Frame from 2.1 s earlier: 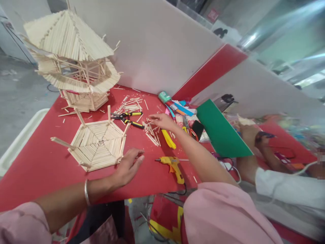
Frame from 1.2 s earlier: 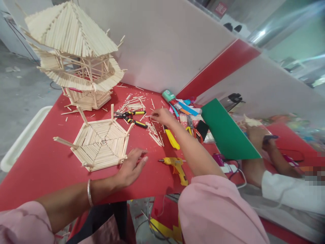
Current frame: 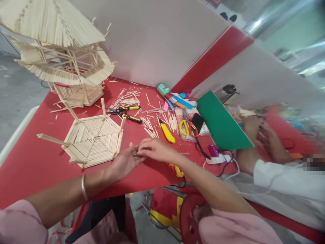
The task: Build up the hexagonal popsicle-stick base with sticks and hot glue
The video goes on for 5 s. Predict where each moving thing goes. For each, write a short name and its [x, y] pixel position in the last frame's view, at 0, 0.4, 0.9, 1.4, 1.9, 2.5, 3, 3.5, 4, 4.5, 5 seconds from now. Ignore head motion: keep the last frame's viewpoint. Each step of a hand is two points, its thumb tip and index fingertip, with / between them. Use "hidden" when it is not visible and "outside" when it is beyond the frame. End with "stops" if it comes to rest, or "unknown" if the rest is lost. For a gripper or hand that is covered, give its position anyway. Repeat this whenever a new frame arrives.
right hand: [139, 150]/[140, 153] [149, 122]/[146, 122] [147, 127]/[145, 128] [139, 120]/[140, 123] [147, 119]/[144, 119] [140, 151]/[135, 153] [151, 125]/[149, 126] [148, 117]/[146, 117] [148, 100]/[147, 99] unknown

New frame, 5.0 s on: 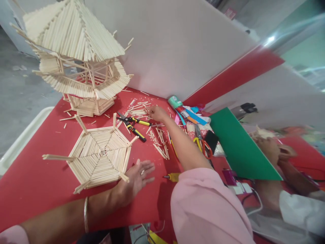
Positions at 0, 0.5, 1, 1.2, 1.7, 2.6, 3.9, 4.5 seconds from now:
left hand: [139, 159]/[149, 163] [139, 159]/[150, 163] [140, 158]/[150, 163] [140, 159]/[150, 163] [141, 158]/[149, 163] [142, 158]/[150, 164] [141, 158]/[150, 164] [151, 176]/[153, 169]

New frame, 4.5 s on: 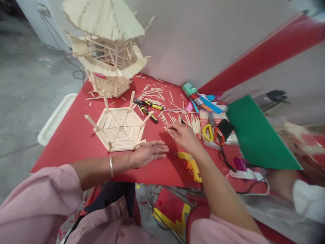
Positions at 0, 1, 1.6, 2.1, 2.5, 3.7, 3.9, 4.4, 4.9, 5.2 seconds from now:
yellow-handled scissors: [210, 129] [210, 129] [210, 129] [210, 129] [210, 129] [210, 129] [210, 129] [210, 128] [187, 150] [166, 170]
left hand: [162, 149]/[163, 144] [98, 131]/[87, 150] [123, 118]/[123, 125] [124, 118]/[128, 117] [123, 114]/[129, 115] [130, 117]/[126, 120] [131, 120]/[127, 119] [127, 122]/[127, 121] [158, 150]/[160, 151] [158, 148]/[158, 152]
right hand: [168, 129]/[164, 129] [129, 134]/[131, 130] [150, 139]/[146, 137] [155, 139]/[153, 138] [161, 143]/[158, 142] [182, 136]/[180, 135] [205, 131]/[208, 129] [207, 128]/[218, 129] unknown

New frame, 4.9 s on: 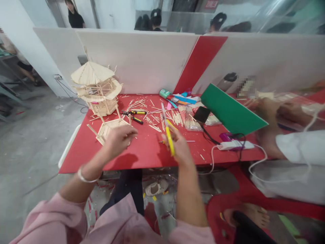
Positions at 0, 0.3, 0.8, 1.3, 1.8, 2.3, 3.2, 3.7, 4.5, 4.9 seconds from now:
yellow-handled scissors: [172, 137] [158, 157] [158, 154] [156, 154] [154, 154] [158, 153] [154, 152] [152, 152] [151, 152] [155, 153]
left hand: [133, 132]/[135, 133] [146, 141]/[147, 143] [154, 135]/[147, 135] [153, 138]/[148, 138] [152, 139]/[147, 140] [148, 135]/[144, 135] stops

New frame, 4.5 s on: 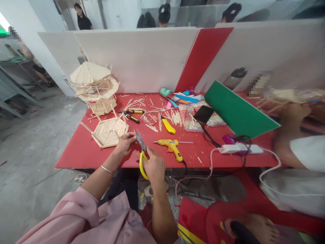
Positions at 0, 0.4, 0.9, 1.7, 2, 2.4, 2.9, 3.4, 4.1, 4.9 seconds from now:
yellow-handled scissors: [143, 152] [146, 153] [150, 152] [151, 152] [152, 152] [149, 152] [147, 152] [148, 153] [151, 151] [146, 151]
bunch of short wooden stick pieces: [135, 136] [136, 136] hidden hidden hidden [140, 131] [138, 134] [139, 136] [141, 134] [135, 136]
right hand: [140, 153]/[145, 147] [143, 152]/[148, 148] [146, 151]/[152, 147] [147, 151]/[154, 146] [148, 151]/[154, 146] [147, 154]/[152, 144] [143, 153]/[150, 146] [145, 155]/[150, 146] [147, 153]/[153, 146] [145, 155]/[150, 145]

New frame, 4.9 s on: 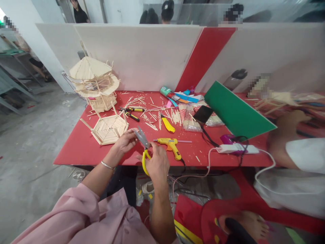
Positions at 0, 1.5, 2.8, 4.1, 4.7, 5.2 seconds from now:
yellow-handled scissors: [145, 149] [142, 150] [172, 125] [157, 127] stops
bunch of short wooden stick pieces: [135, 134] hidden [133, 137] [114, 153] [96, 129] hidden
right hand: [145, 153]/[150, 143] [139, 150]/[145, 144] [175, 123]/[179, 121] [115, 150]/[114, 153] [121, 147]/[121, 149] [159, 126]/[160, 124]

